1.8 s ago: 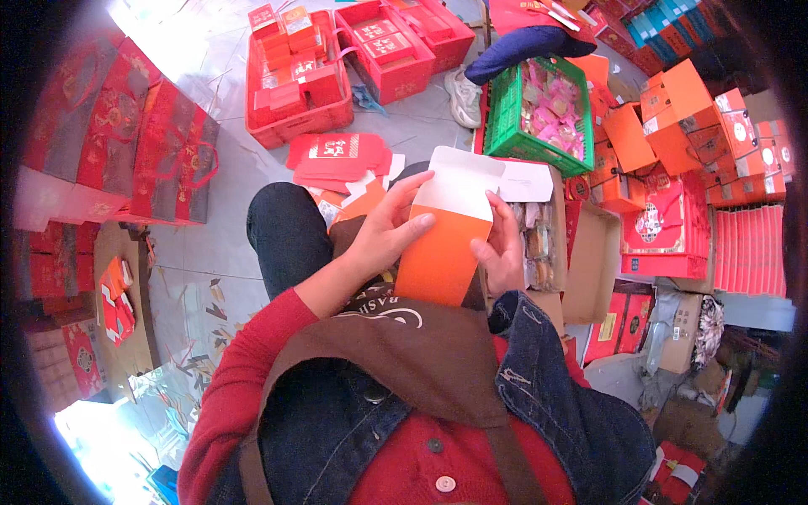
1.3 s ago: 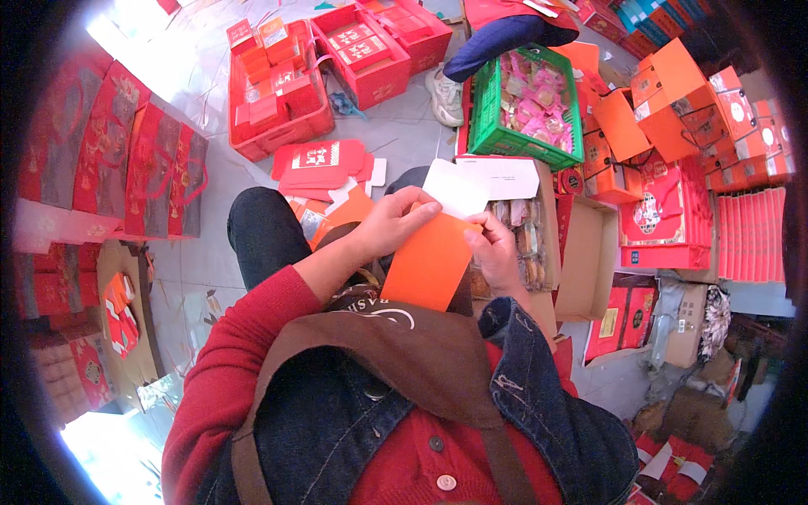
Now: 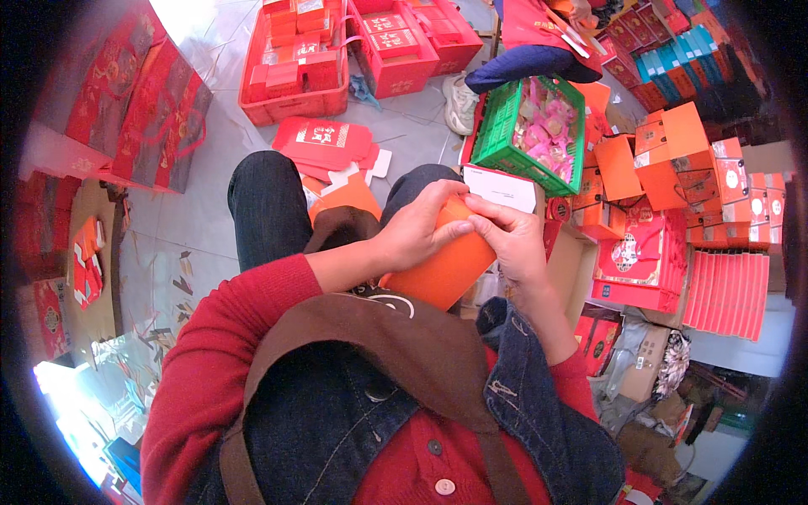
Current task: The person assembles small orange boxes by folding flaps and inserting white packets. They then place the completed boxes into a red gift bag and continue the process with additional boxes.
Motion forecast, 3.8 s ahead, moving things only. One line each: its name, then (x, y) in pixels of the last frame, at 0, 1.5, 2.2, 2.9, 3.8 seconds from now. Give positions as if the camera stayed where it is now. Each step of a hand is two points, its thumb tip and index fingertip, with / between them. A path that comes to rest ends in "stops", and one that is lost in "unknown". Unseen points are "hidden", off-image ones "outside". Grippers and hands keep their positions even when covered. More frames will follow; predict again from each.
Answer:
small orange box: (442, 256) (442, 256) (448, 258) (438, 258) (416, 200)
left hand: (468, 226)/(461, 188) (454, 225)/(457, 174) (458, 228)/(463, 200) (445, 221)/(445, 202) (358, 143)/(386, 155)
right hand: (470, 218)/(468, 197) (492, 221)/(486, 207) (486, 228)/(477, 208) (477, 230)/(473, 218) (412, 184)/(407, 153)

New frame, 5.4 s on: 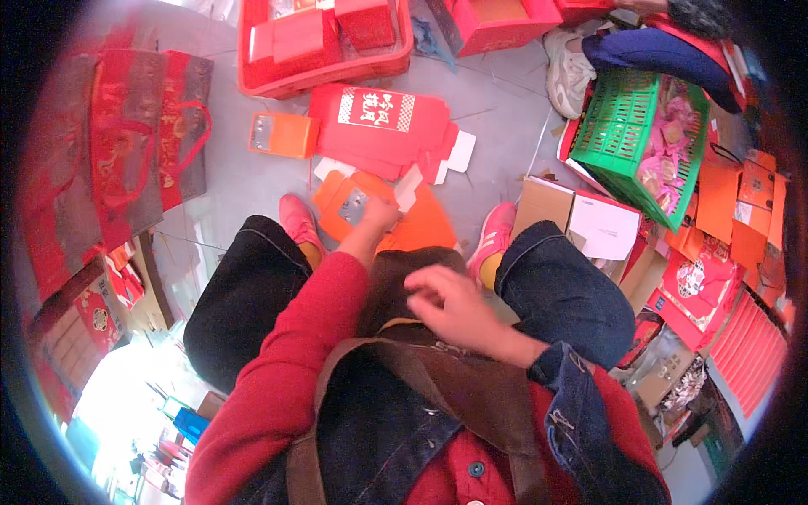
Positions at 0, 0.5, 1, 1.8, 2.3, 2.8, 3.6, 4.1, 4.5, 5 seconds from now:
small orange box: (407, 221) (428, 351) outside (488, 485) (479, 478) (483, 494) outside outside (490, 498) (484, 498)
left hand: (404, 214)/(395, 211) (428, 279)/(416, 267) outside/(510, 429) (490, 460)/(497, 382) (487, 465)/(507, 416) (503, 467)/(511, 441) (513, 470)/(491, 439) (504, 492)/(516, 468) (505, 488)/(521, 463) (496, 485)/(515, 461)
right hand: (413, 304)/(411, 287) (457, 312)/(453, 304) (520, 469)/(529, 472) (510, 472)/(607, 427) (551, 432)/(583, 396) (566, 480)/(647, 403) outside/(567, 498) (543, 492)/(551, 481) (539, 480)/(545, 478) (540, 488)/(539, 464)

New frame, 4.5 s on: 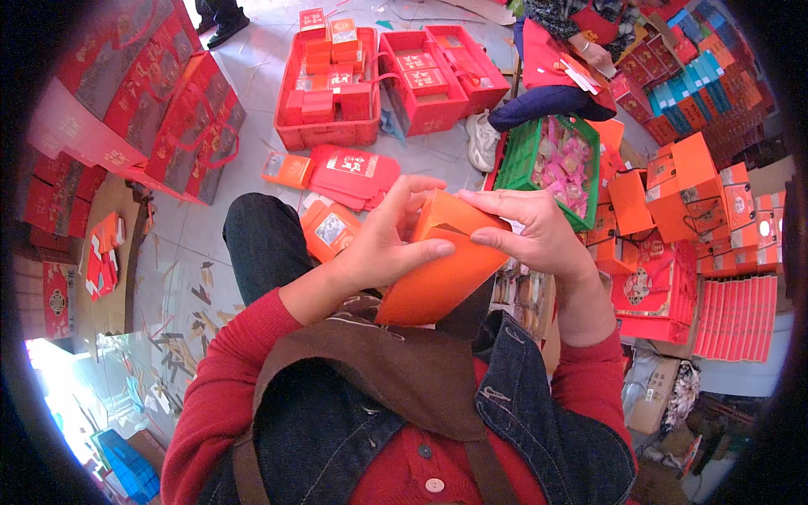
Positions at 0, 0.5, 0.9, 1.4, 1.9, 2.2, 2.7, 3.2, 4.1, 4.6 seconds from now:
small orange box: (442, 261) (436, 262) (436, 262) (423, 266) (414, 267) (423, 265) (418, 271) (413, 269) (413, 275) (418, 268)
left hand: (450, 248)/(442, 186) (440, 240)/(436, 183) (439, 241)/(442, 186) (429, 228)/(435, 200) (421, 227)/(423, 205) (440, 251)/(415, 180) (433, 241)/(421, 210) (420, 240)/(407, 210) (427, 261)/(422, 229) (429, 258)/(419, 204)
right hand: (479, 241)/(466, 194) (478, 231)/(459, 197) (470, 237)/(461, 197) (455, 229)/(451, 205) (443, 239)/(442, 208) (438, 230)/(437, 207) (432, 233)/(434, 219) (453, 249)/(462, 223) (436, 265)/(439, 227) (442, 248)/(438, 229)

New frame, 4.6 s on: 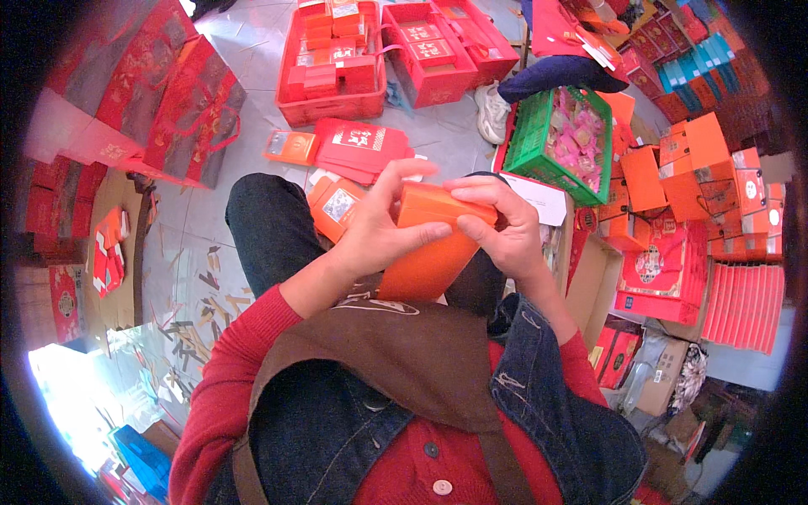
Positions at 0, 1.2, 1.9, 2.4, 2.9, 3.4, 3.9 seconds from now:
small orange box: (436, 244) (431, 244) (334, 185) (338, 212) (364, 176) (365, 174) (369, 163)
white wrapped packet: hidden hidden hidden (501, 238) (518, 244) (463, 206) hidden
left hand: (448, 233)/(435, 175) (423, 216)/(426, 185) (307, 133)/(330, 134) (309, 164)/(326, 166) (306, 159)/(320, 157) (304, 153)/(313, 152) (314, 161)/(335, 156)
right hand: (461, 222)/(456, 202) (468, 228)/(470, 200) (533, 234)/(535, 233) (487, 233)/(497, 244) (516, 246)/(514, 254) (494, 238)/(507, 240) (451, 218)/(471, 170)

